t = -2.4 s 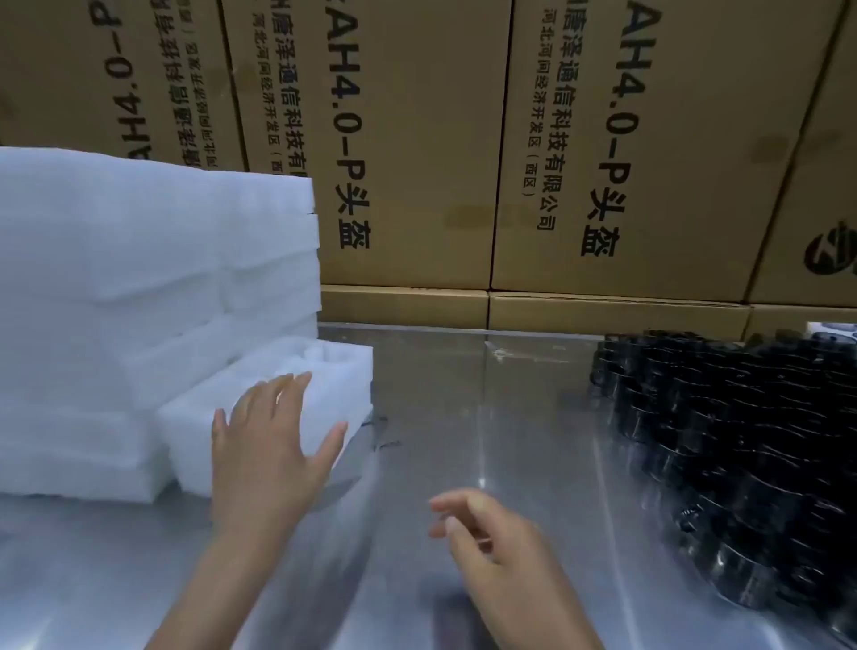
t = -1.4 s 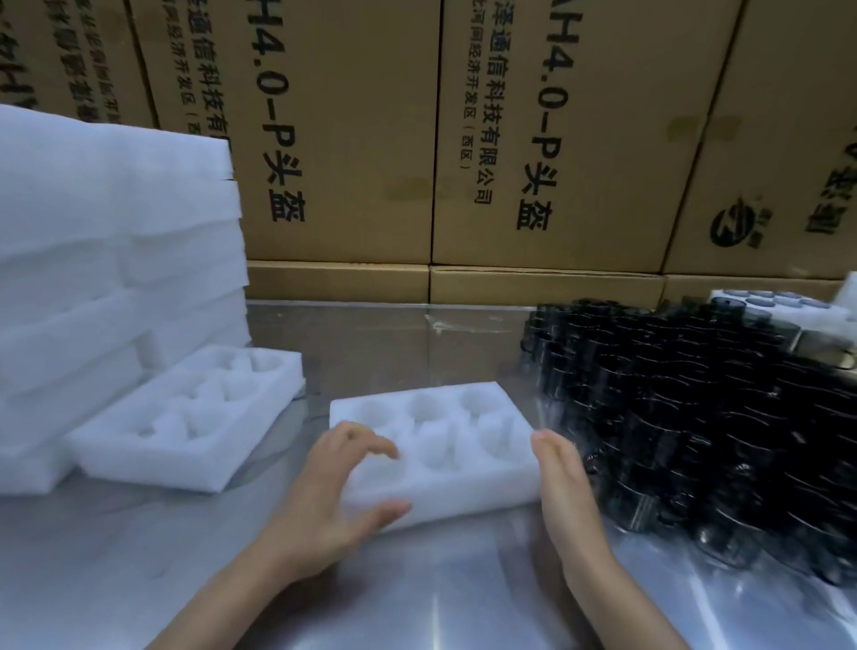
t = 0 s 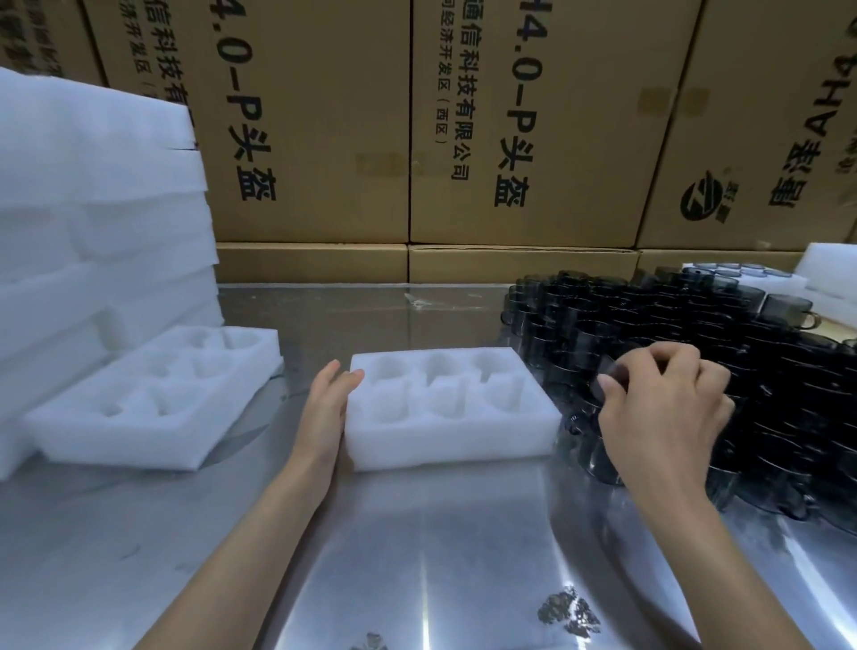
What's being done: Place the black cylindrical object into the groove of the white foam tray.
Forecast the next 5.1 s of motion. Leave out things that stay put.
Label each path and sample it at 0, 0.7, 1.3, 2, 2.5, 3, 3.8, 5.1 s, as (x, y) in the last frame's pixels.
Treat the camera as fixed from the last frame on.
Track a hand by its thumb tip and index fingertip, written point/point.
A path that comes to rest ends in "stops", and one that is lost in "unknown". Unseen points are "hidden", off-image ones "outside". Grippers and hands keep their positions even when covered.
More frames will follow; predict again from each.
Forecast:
smoky black glass cup: (624, 378) (389, 319) (406, 326) (382, 353) (382, 356) (382, 370) (391, 359) (391, 359)
left hand: (364, 373)/(342, 357) (413, 343)/(354, 281) (354, 320)/(383, 330) (335, 335)/(359, 364) (340, 341)/(356, 309) (354, 377)/(388, 351) (431, 412)/(433, 387) (411, 379)/(420, 381)
right hand: (608, 381)/(621, 382) (397, 326)/(401, 296) (387, 353)/(393, 292) (386, 368)/(390, 314) (407, 361)/(395, 306) (399, 376)/(383, 356) (549, 332)/(567, 323) (465, 353)/(450, 354)

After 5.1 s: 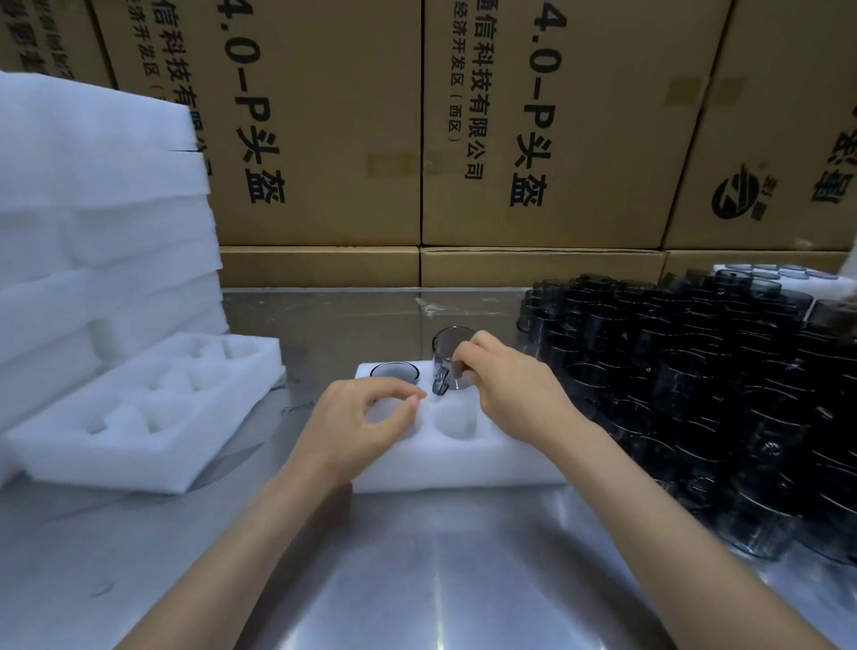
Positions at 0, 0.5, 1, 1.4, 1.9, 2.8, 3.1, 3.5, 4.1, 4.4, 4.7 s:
smoky black glass cup: (453, 358) (453, 366) (447, 376) (455, 374) stops
smoky black glass cup: hidden hidden hidden hidden hidden (523, 327) (505, 349) (507, 357) (511, 363) (510, 366) (513, 374)
left hand: (416, 397)/(426, 399) (414, 369)/(434, 360) (424, 388)/(450, 373) (428, 378)/(453, 373) (434, 380)/(454, 377) (434, 389)/(445, 377) (446, 388)/(449, 343) (486, 410)/(503, 338) (485, 404)/(499, 342) (485, 408)/(498, 352) (488, 410)/(507, 357)
right hand: (477, 367)/(460, 368) (478, 368)/(452, 345) (464, 390)/(444, 361) (535, 352)/(549, 317) (613, 364)/(628, 338) (540, 343)/(528, 336) (531, 369)/(512, 359) (521, 368)/(502, 362) (539, 364)/(516, 323) (538, 362)/(515, 328) (543, 377)/(526, 349)

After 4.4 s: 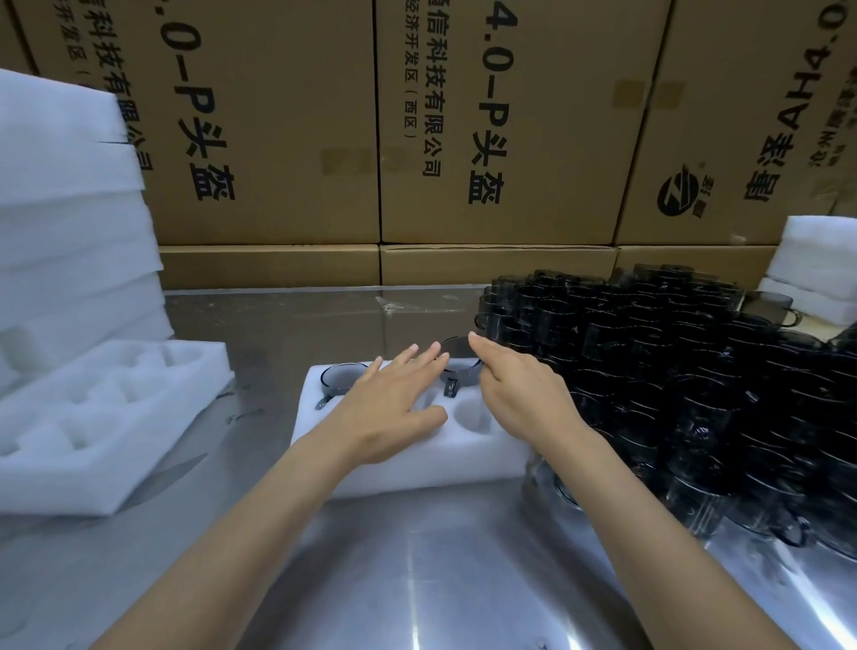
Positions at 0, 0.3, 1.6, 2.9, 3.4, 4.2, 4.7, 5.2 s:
smoky black glass cup: hidden hidden hidden (330, 413) (325, 418) (314, 439) (326, 438) (326, 438)
left hand: (435, 407)/(450, 350) (439, 409)/(459, 355) (437, 383)/(413, 413) (316, 374)/(318, 341) (315, 387)/(335, 374) (313, 454)/(323, 432) (301, 433)/(320, 398) (336, 444)/(352, 441)
right hand: (489, 359)/(467, 325) (495, 374)/(480, 346) (587, 362)/(621, 328) (311, 420)/(342, 362) (282, 441)/(351, 388) (329, 442)/(338, 404) (410, 383)/(402, 364) (529, 392)/(533, 374)

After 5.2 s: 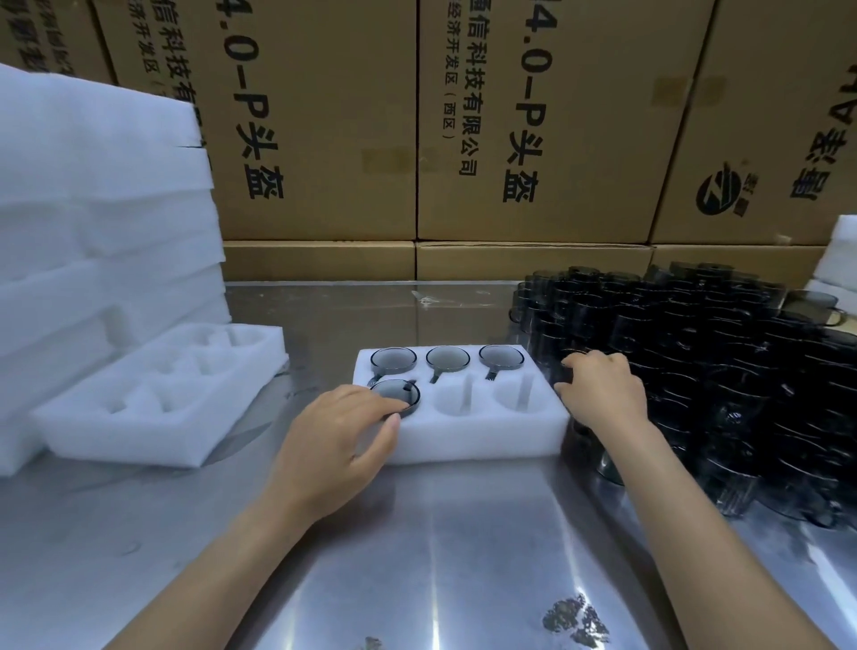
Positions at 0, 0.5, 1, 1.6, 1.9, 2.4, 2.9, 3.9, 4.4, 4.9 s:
smoky black glass cup: (578, 365) (534, 327) (457, 371) (454, 384) (455, 384) (458, 391) stops
smoky black glass cup: hidden hidden hidden hidden hidden hidden hidden (597, 405) (542, 362) (522, 383)
left hand: (393, 413)/(404, 413) (394, 409)/(406, 409) (443, 383)/(446, 322) (454, 418)/(460, 353) (452, 426)/(449, 350) (463, 440)/(462, 366) (478, 447)/(460, 391) (469, 437)/(464, 410) (473, 433)/(465, 408) (470, 435)/(468, 404)
right hand: (564, 379)/(567, 363) (541, 333)/(535, 331) (445, 390)/(476, 387) (450, 393)/(465, 410) (448, 388)/(449, 379) (472, 394)/(458, 346) (468, 399)/(448, 364) (595, 402)/(608, 396) (549, 353)/(549, 330) (528, 383)/(521, 376)

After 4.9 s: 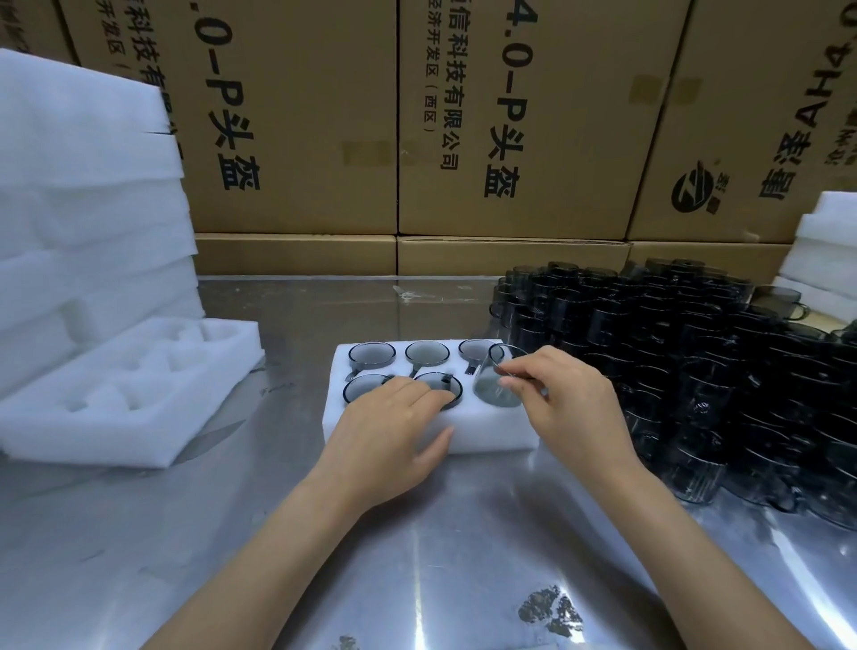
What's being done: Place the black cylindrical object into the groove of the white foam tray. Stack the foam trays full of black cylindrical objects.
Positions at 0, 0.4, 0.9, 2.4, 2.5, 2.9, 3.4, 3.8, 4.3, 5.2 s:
white foam tray: (433, 395) (433, 395) (433, 395) (380, 310) (378, 299) (371, 276) (363, 271) (352, 269) stops
smoky black glass cup: (501, 377) (497, 377) (385, 262) stops
left hand: (448, 429)/(447, 399) (447, 433)/(444, 402) (486, 412)/(474, 343) (381, 333)/(376, 299) (378, 319)/(375, 290) (365, 291)/(360, 266) (341, 291)/(322, 265) (333, 291)/(307, 271) (367, 319)/(342, 294) (299, 361)/(257, 322)
right hand: (506, 376)/(499, 369) (497, 379)/(482, 373) (534, 362)/(518, 321) (406, 335)/(411, 298) (401, 321)/(406, 295) (385, 296)/(389, 274) (411, 283)/(416, 272) (402, 297)/(396, 273) (383, 318)/(383, 317) (419, 381)/(409, 369)

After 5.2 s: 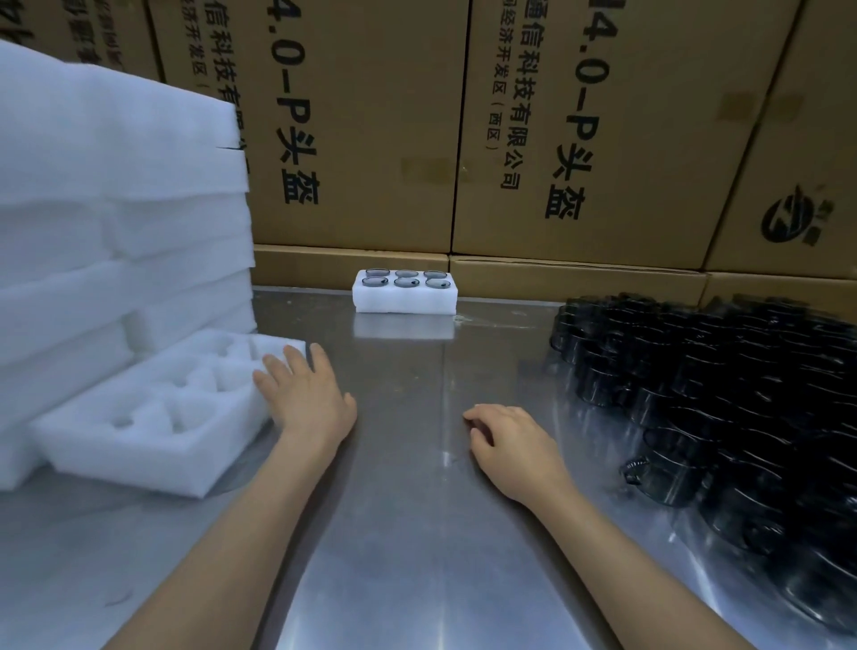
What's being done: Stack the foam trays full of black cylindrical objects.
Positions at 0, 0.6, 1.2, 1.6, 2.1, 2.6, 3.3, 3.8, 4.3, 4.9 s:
white foam tray: (181, 406) (292, 417) (417, 434) (446, 420) (461, 415) (520, 453) (535, 455) stops
smoky black glass cup: (669, 469) (669, 469) (669, 469) (669, 469) (659, 461) (558, 374) (453, 394) (454, 396) (467, 397) (468, 400)
left hand: (346, 387)/(307, 342) (410, 381)/(417, 360) (358, 381)/(326, 367) (376, 395)/(361, 362) (378, 409)/(383, 365) (449, 434)/(442, 385) (439, 438)/(427, 366) (443, 445)/(446, 375) (443, 425)/(461, 371) (448, 435)/(463, 387)
right hand: (475, 421)/(462, 405) (486, 399)/(485, 379) (537, 410)/(538, 386) (557, 407)/(553, 362) (646, 447)/(638, 436) (552, 380)/(553, 352) (435, 362)/(456, 375) (426, 375)/(445, 379) (497, 403)/(471, 370) (522, 383)/(512, 382)

